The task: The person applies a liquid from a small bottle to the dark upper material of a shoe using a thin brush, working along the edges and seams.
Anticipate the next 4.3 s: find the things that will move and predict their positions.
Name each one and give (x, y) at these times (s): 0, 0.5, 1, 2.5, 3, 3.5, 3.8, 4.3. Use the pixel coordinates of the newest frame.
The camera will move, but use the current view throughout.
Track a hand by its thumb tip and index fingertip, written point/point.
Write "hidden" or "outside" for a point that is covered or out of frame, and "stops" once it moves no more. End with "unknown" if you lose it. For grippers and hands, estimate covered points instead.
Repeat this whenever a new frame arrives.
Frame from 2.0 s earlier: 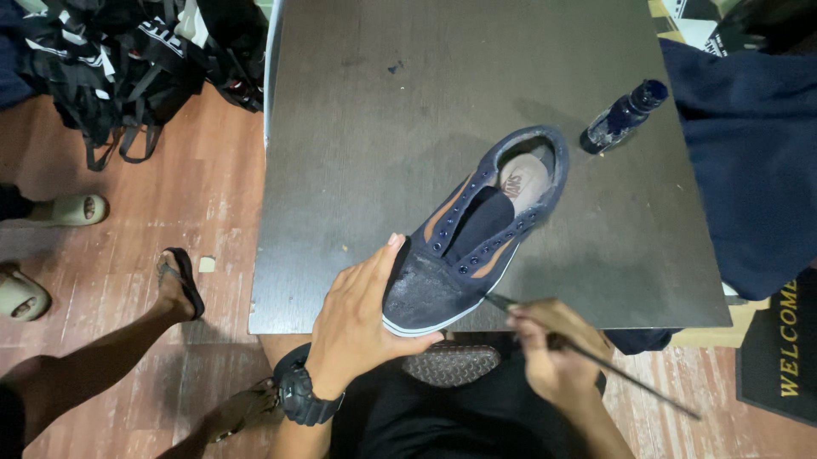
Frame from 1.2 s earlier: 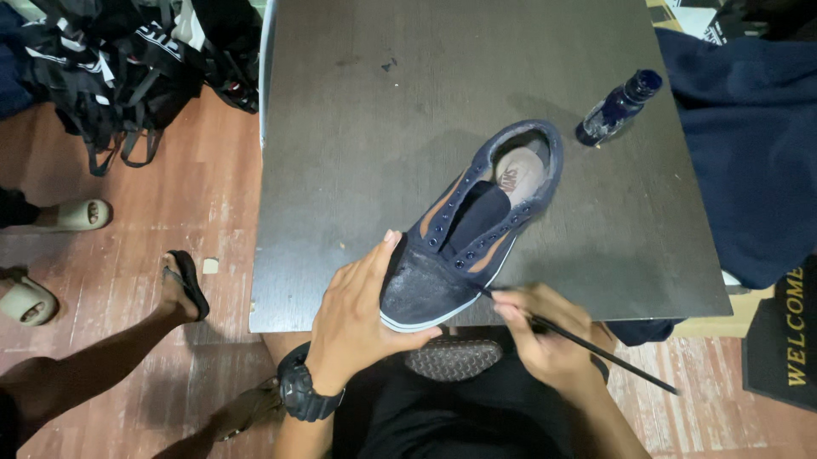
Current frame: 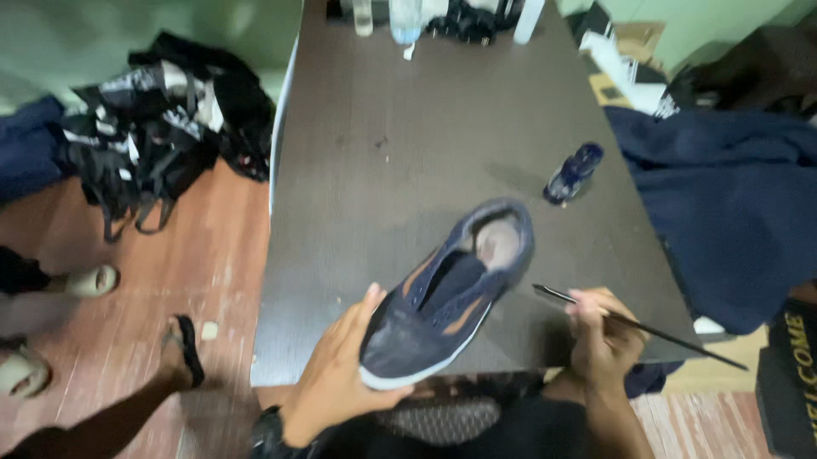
navy sneaker with brown stripe: (447, 296) (427, 295) (427, 295) (426, 298) (426, 311) (425, 290) (426, 286) (433, 289)
thin black paintbrush: (638, 326) (726, 241) (664, 120) hidden (733, 349) (705, 350) (686, 351) (587, 328)
left hand: (408, 391)/(366, 285) (331, 317)/(280, 251) (335, 315)/(287, 253) (357, 328)/(307, 208) (362, 391)/(294, 276) (373, 354)/(286, 268) (376, 350)/(295, 274) (386, 356)/(304, 272)
right hand: (585, 298)/(571, 300) (699, 198)/(680, 187) (635, 117)/(638, 125) unknown

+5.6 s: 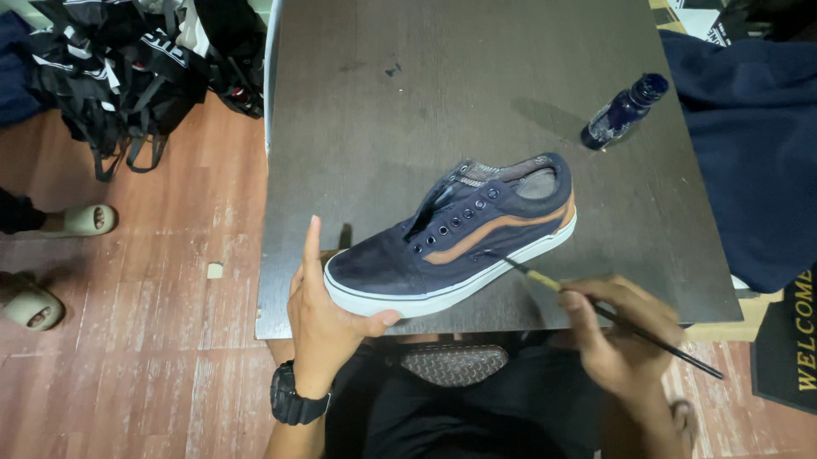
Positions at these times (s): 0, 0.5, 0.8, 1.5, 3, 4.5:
thin black paintbrush: (605, 314) (572, 328) (601, 320) (583, 332) (619, 327) (641, 321)
right hand: (565, 290)/(564, 290) (532, 308)/(526, 316) (555, 297)/(551, 301) (540, 312)/(537, 313) (578, 301)/(570, 306) (601, 304)/(598, 299)

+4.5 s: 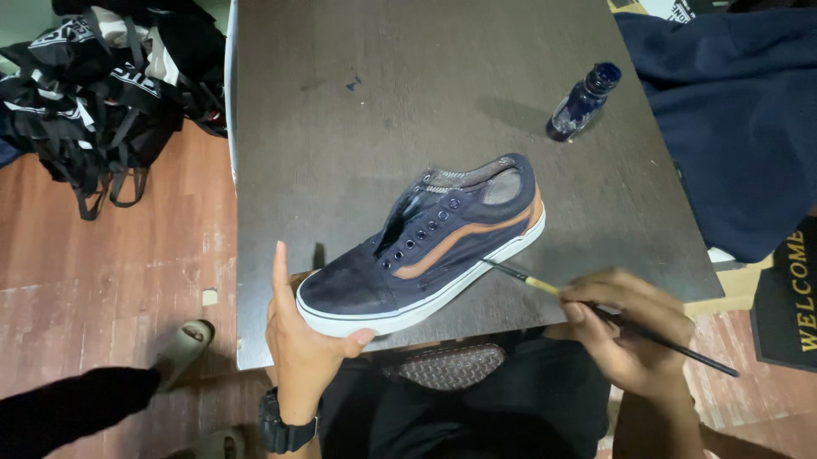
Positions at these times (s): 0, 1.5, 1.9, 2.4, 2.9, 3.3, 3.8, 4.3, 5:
navy sneaker with brown stripe: (426, 252) (427, 251) (427, 251) (426, 249) (413, 250) (396, 216) stops
thin black paintbrush: (609, 316) (600, 311) (602, 322) (642, 316) (615, 305) (564, 287) (536, 279) (500, 294) (524, 277)
left hand: (378, 335)/(276, 248) (380, 333)/(276, 246) (379, 332)/(277, 247) (378, 329)/(279, 244) (380, 340)/(271, 265) (387, 304)/(265, 252) (315, 132)/(276, 108) (298, 115)/(269, 92) (297, 114)/(278, 100)
right hand: (568, 303)/(566, 298) (556, 298)/(551, 295) (558, 302)/(556, 302) (616, 290)/(608, 288) (592, 291)/(590, 281) (525, 262)/(523, 254) (475, 247)/(469, 243) (454, 267)/(446, 265) (471, 247)/(462, 242)

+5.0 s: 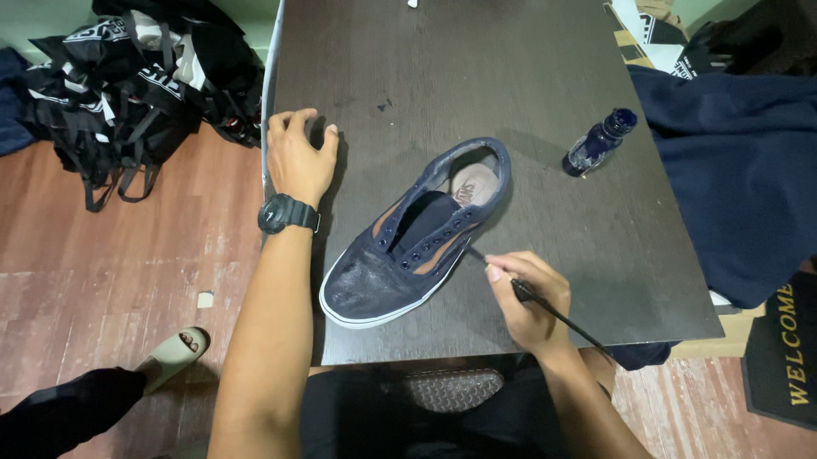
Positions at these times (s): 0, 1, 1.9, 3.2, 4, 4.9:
right hand: (491, 269)/(483, 264) (489, 269)/(481, 263) (496, 264)/(486, 258) (489, 272)/(482, 269) (486, 281)/(477, 274) (482, 286)/(474, 287)

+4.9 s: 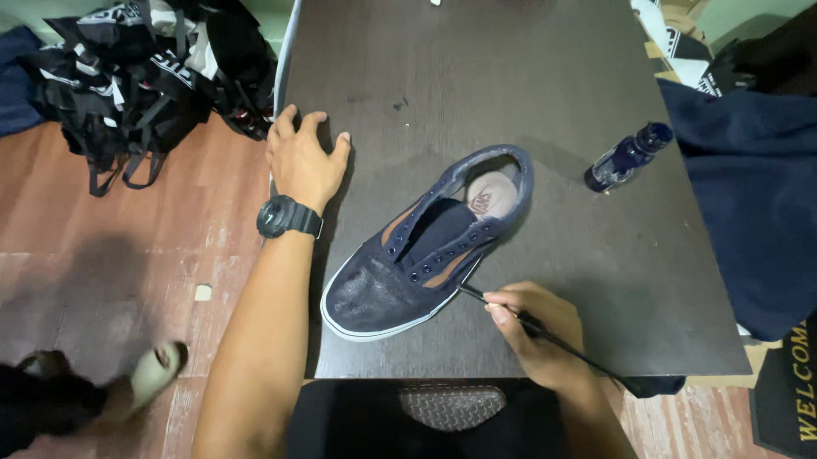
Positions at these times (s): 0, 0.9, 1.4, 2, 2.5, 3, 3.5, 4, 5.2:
thin black paintbrush: (546, 335) (546, 326) (546, 330) (535, 346) (517, 367) (512, 366) (511, 360) (516, 359) (560, 324)
right hand: (495, 304)/(486, 305) (497, 296)/(486, 290) (496, 301)/(484, 293) (482, 321)/(470, 310) (467, 334)/(456, 329) (462, 331)/(451, 325) (460, 328)/(452, 321) (468, 323)/(461, 314) (510, 286)/(499, 278)

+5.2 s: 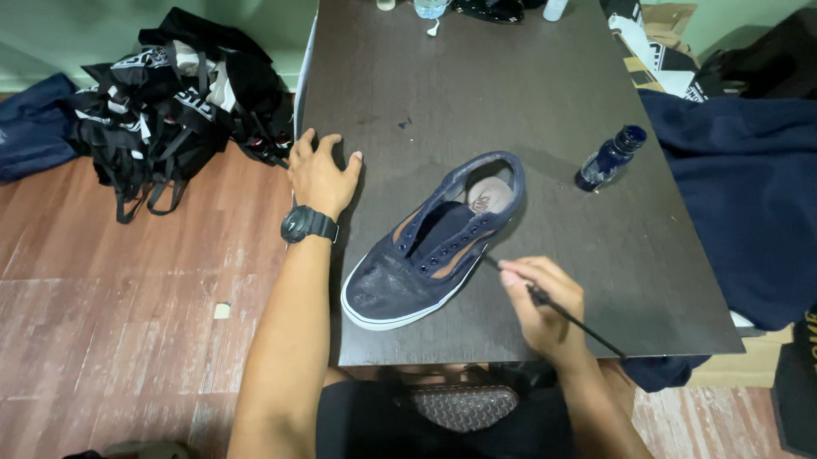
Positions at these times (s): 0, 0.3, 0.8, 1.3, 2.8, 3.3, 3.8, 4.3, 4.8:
thin black paintbrush: (554, 306) (548, 307) (550, 316) (561, 304) (540, 316) (539, 322) (554, 315) (533, 318) (544, 324)
right hand: (507, 275)/(497, 269) (503, 277)/(494, 271) (499, 288)/(491, 280) (519, 273)/(510, 265) (494, 294)/(482, 287) (487, 298)/(478, 292) (506, 287)/(494, 284) (488, 303)/(477, 302) (495, 294)/(486, 292)

